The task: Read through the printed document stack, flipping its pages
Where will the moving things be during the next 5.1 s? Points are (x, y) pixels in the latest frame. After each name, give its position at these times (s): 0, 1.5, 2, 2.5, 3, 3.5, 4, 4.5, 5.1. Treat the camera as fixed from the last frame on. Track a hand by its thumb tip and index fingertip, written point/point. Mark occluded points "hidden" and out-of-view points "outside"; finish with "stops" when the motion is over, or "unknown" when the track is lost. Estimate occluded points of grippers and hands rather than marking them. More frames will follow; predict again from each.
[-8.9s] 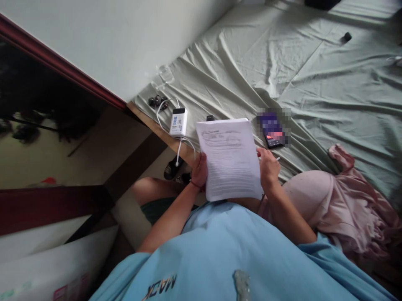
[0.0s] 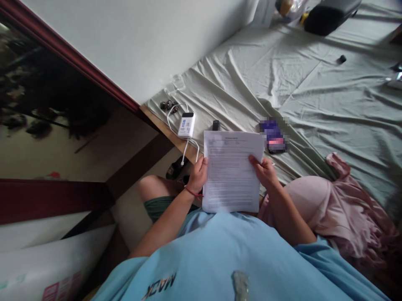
stack of printed documents: (232, 171) (235, 172) (235, 172) (232, 171) (238, 166) stops
left hand: (209, 157)/(210, 162) (208, 151)/(214, 139) (209, 145)/(220, 138) (204, 136)/(208, 132) unknown
right hand: (250, 157)/(248, 167) (254, 155)/(256, 164) (255, 155)/(255, 163) (254, 155)/(250, 160) (260, 153)/(255, 159) (257, 154)/(255, 156) (259, 156)/(257, 157) (258, 157)/(258, 151) (256, 158)/(257, 151)

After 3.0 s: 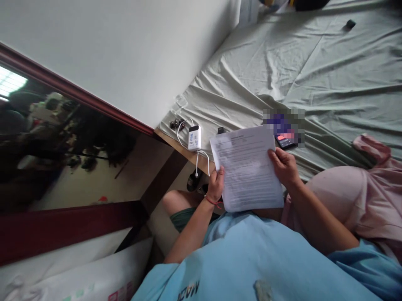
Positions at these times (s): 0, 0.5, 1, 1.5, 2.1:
right hand: (269, 152)/(266, 159) (267, 154)/(266, 155) (269, 154)/(269, 156) (269, 156)/(268, 149) (267, 157)/(267, 150)

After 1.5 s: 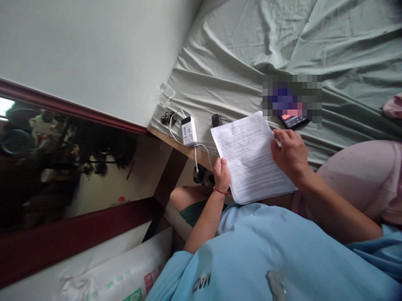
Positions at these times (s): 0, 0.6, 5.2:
stack of printed documents: (253, 160) (253, 160) (224, 171)
right hand: (274, 141)/(272, 134) (271, 143)/(271, 134) (267, 215)/(240, 201)

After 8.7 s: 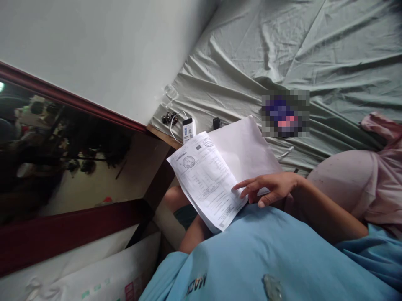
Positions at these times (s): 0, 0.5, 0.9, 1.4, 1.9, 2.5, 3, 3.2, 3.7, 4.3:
stack of printed documents: (225, 171) (229, 168) (231, 166) (231, 161) (239, 164) (247, 167) (249, 169) stops
right hand: (264, 209)/(241, 201) (268, 200)/(244, 192) (282, 174)/(258, 173) (277, 145)/(265, 130) (265, 146)/(255, 144) (262, 146)/(260, 152) (262, 148)/(264, 155) (263, 147)/(265, 155) (263, 146)/(260, 151) (264, 146)/(260, 150)

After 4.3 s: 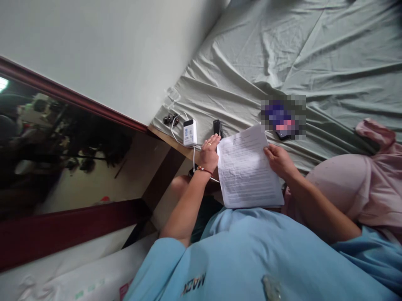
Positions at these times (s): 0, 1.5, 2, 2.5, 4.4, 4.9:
stack of printed documents: (250, 169) (243, 167) (241, 163) (243, 158) (250, 141) (246, 147)
white charging cable: (197, 148) (197, 148) (197, 148) (197, 148) (184, 157) (171, 131)
right hand: (262, 148)/(259, 152) (258, 152)/(253, 153) (261, 148)/(255, 150) (268, 144)/(260, 142) (274, 141)/(276, 140) (268, 144)/(271, 144)

